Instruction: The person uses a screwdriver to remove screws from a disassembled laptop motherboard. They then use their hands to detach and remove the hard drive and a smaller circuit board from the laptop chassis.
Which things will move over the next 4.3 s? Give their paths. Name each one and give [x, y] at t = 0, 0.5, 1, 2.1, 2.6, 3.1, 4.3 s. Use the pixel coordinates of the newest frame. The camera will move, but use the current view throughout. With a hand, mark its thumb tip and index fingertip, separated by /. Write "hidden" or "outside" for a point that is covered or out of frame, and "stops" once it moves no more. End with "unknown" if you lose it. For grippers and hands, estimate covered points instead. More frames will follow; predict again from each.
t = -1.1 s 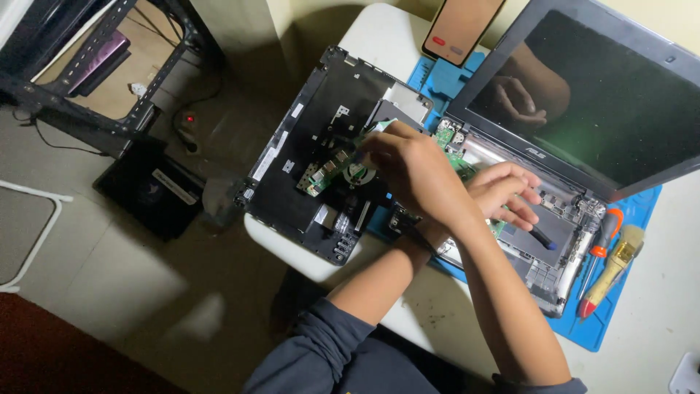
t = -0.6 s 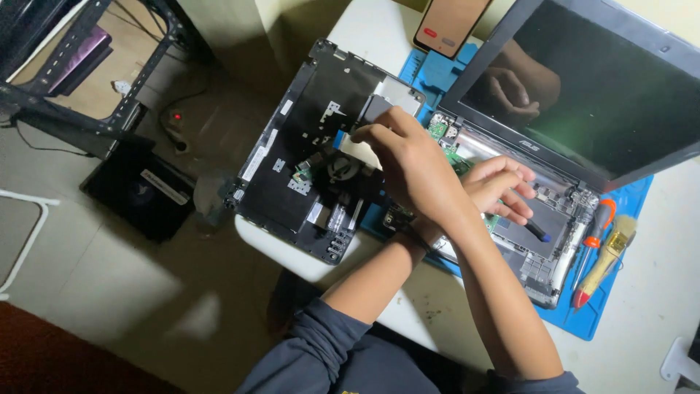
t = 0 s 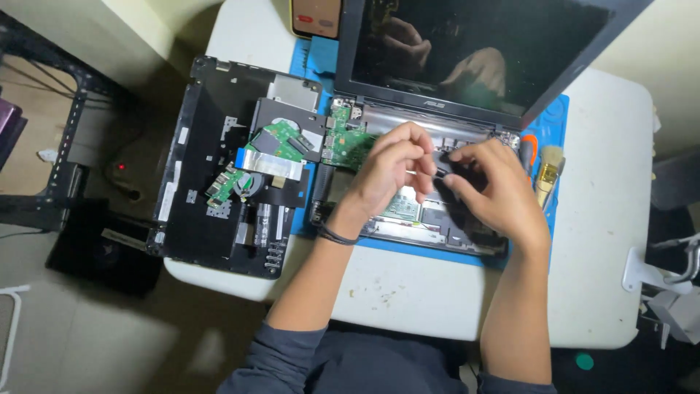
black screwdriver with blue cap: [439, 172] [472, 164] [485, 167] [466, 166] stops
left hand: [422, 148]/[432, 148] [404, 135]/[412, 129] [430, 147]/[444, 139] [387, 135]/[400, 138] [382, 132]/[376, 177] [377, 124]/[378, 185] [389, 125]/[374, 183]
right hand: [447, 180]/[454, 159] [475, 171]/[470, 163] [486, 174]/[489, 164] [401, 202]/[400, 161] [371, 219]/[372, 206] [370, 217]/[370, 203] [387, 207]/[387, 199]

